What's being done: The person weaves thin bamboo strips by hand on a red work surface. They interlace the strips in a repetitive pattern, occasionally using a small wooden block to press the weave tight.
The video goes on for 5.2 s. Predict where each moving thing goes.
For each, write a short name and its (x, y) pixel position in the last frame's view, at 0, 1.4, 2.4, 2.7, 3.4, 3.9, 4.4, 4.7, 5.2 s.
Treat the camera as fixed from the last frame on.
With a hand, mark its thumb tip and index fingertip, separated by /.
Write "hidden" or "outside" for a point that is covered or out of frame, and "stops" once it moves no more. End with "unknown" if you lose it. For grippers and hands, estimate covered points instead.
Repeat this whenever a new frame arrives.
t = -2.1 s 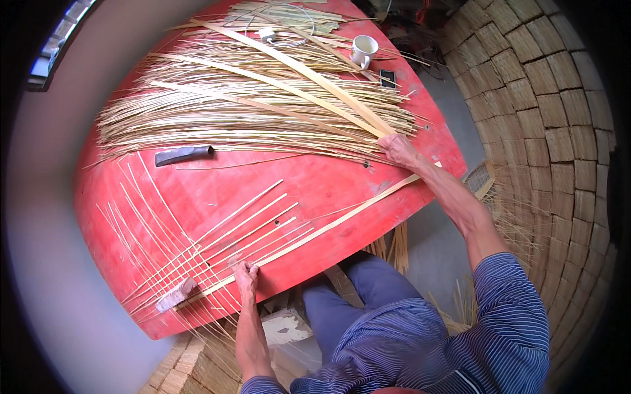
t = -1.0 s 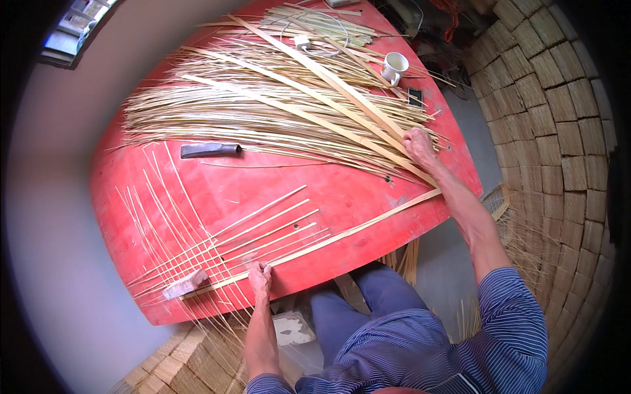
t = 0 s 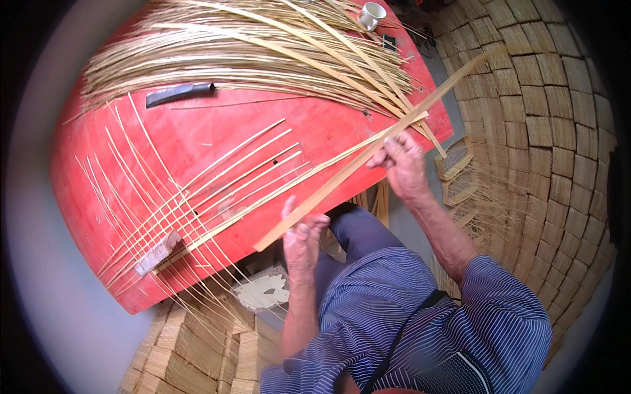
wide flat bamboo strip: (380, 143) (286, 231) (281, 238) (274, 245) (277, 236) (268, 242) (266, 242) (264, 243) (257, 245)
left hand: (303, 223)/(297, 199) (233, 273)/(236, 273) (226, 280)/(225, 282) (217, 292)/(216, 292) (210, 282)/(210, 281) (200, 286)/(203, 287) (197, 284)/(200, 285) (195, 286)/(195, 286) (194, 286)/(188, 289)
right hand: (390, 138)/(385, 140) (272, 242)/(280, 241) (272, 246)/(275, 245) (267, 253)/(269, 250) (276, 239)/(278, 236) (269, 246)/(270, 242) (262, 245)/(271, 245) stops

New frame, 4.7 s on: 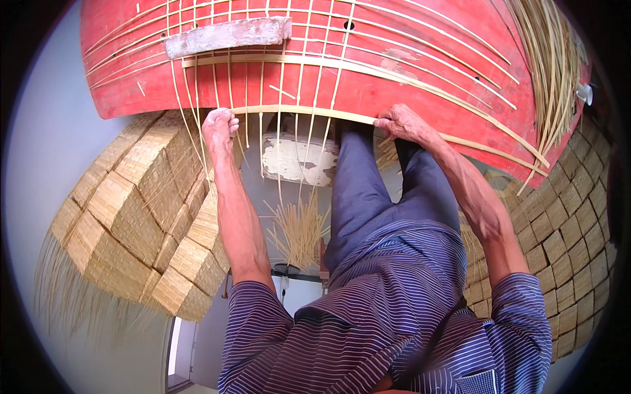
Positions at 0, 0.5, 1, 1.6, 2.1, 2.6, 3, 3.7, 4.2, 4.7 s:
wide flat bamboo strip: (380, 122) (371, 119) (371, 117) (370, 118) (365, 115) (362, 112) (361, 100) (347, 91) (339, 80) (340, 77)
left hand: (226, 109)/(226, 108) (224, 108)/(208, 108) (226, 110)/(218, 106) (207, 96)/(214, 105) (206, 103)/(208, 108) (205, 108)/(203, 107) (203, 105)/(202, 100) (200, 90)/(201, 86) (200, 85)/(197, 80) (202, 81)/(199, 73)
right hand: (377, 121)/(382, 126) (381, 120)/(386, 127) (386, 119)/(390, 128) (379, 119)/(388, 128) (371, 114)/(379, 123) (369, 108)/(377, 113) (374, 103)/(379, 101) (312, 78)/(313, 68) (313, 73)/(313, 65) (314, 72)/(316, 65)

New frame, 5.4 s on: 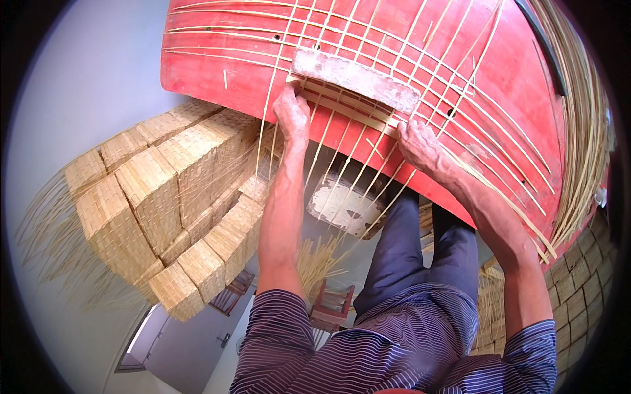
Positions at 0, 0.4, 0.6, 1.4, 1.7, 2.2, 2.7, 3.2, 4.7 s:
wide flat bamboo strip: (429, 148) (428, 149) (425, 148) (427, 147) (445, 161) (446, 164) (442, 161) (443, 162) (427, 172)
left hand: (297, 97)/(297, 83) (348, 117)/(350, 101) (349, 114)/(354, 95) (353, 117)/(353, 109) (395, 144)/(391, 134) (422, 141)/(413, 129) (421, 140)/(412, 132) (420, 142)/(412, 134) (426, 128)/(424, 145)
right hand: (406, 139)/(406, 130) (407, 136)/(408, 128) (407, 135)/(407, 128) (433, 154)/(437, 139) (468, 184)/(472, 174) (464, 181)/(469, 178) (448, 166)/(449, 169) (445, 163)/(450, 171) (410, 146)/(412, 155)

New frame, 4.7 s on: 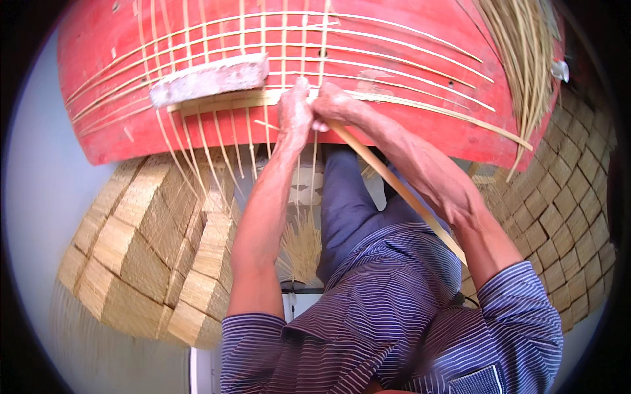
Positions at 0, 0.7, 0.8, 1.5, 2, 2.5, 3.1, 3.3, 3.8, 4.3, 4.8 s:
wide flat bamboo strip: (330, 122) (381, 113) (387, 110) (395, 110) (389, 109) (388, 119) (402, 126) (429, 129) (449, 121) (447, 121) (444, 120)
left hand: (304, 83)/(311, 99) (310, 98)/(297, 96) (318, 99)/(306, 95) (374, 104)/(367, 105) (378, 106)/(370, 106) (376, 101)/(373, 103) (374, 103)/(367, 100) (370, 105)/(359, 104) stops
right hand: (303, 106)/(312, 112) (413, 122)/(420, 124) (411, 118)/(419, 121) (413, 113)/(410, 112) (400, 115)/(401, 124) (374, 112)/(380, 120) (407, 126)/(409, 137) (471, 150)/(471, 154) (486, 133)/(487, 136) stops

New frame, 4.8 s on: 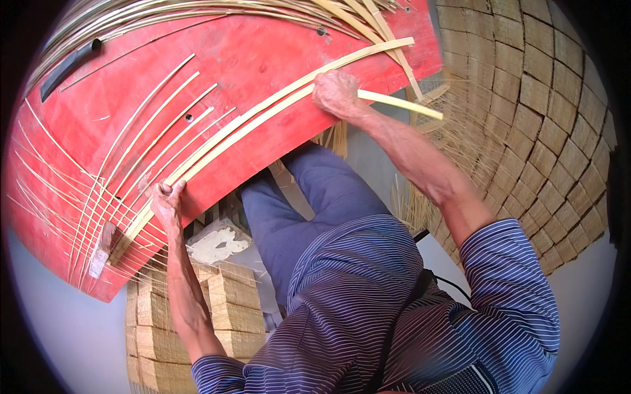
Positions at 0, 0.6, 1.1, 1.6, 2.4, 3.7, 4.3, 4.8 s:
wide flat bamboo strip: (246, 128) (251, 121) (252, 121) (251, 124) (242, 134) (233, 133) (230, 123) (214, 128)
left hand: (181, 181)/(169, 195) (177, 179)/(168, 193) (176, 182)/(166, 196) (176, 182)/(166, 197) (180, 185)/(168, 196) (183, 183)/(171, 189) (184, 199)/(176, 201) (212, 186)/(202, 184)
right hand: (320, 87)/(324, 87) (338, 80)/(344, 77) (378, 60)/(386, 60) (382, 59)/(384, 60) (390, 35)/(396, 35) (386, 12)/(389, 6) (383, 19)/(380, 18) (407, 19)/(412, 22)

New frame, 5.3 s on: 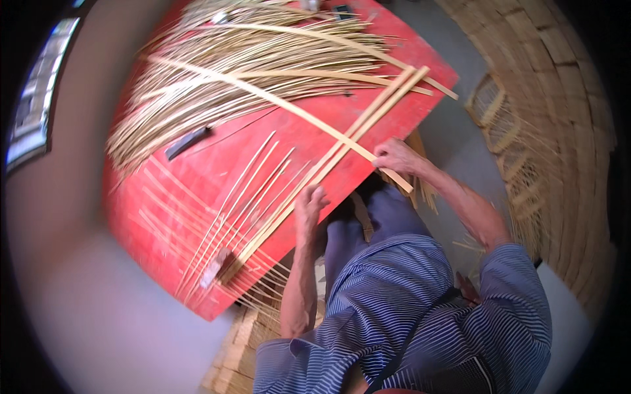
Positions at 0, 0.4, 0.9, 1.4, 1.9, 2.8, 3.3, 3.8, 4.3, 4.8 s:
wide flat bamboo strip: (286, 104) (254, 113) (240, 161) (221, 121) (274, 197) (317, 224) (257, 266) (266, 256) (267, 254) (271, 254)
left hand: (319, 189)/(321, 189) (336, 189)/(339, 188) (347, 174)/(348, 171) (292, 142)/(291, 137) (193, 191)/(188, 185) (296, 251)/(295, 244) (301, 255)/(304, 252) (294, 258)/(289, 257) (287, 266)/(288, 266) (278, 271)/(279, 270)
right hand: (377, 163)/(382, 163) (368, 178)/(374, 178) (361, 192)/(366, 195) (387, 187)/(387, 185) (429, 184)/(430, 181) (309, 217)/(308, 211) (290, 240)/(295, 237) (311, 229)/(318, 225) (306, 234)/(313, 231) (300, 241)/(307, 239)

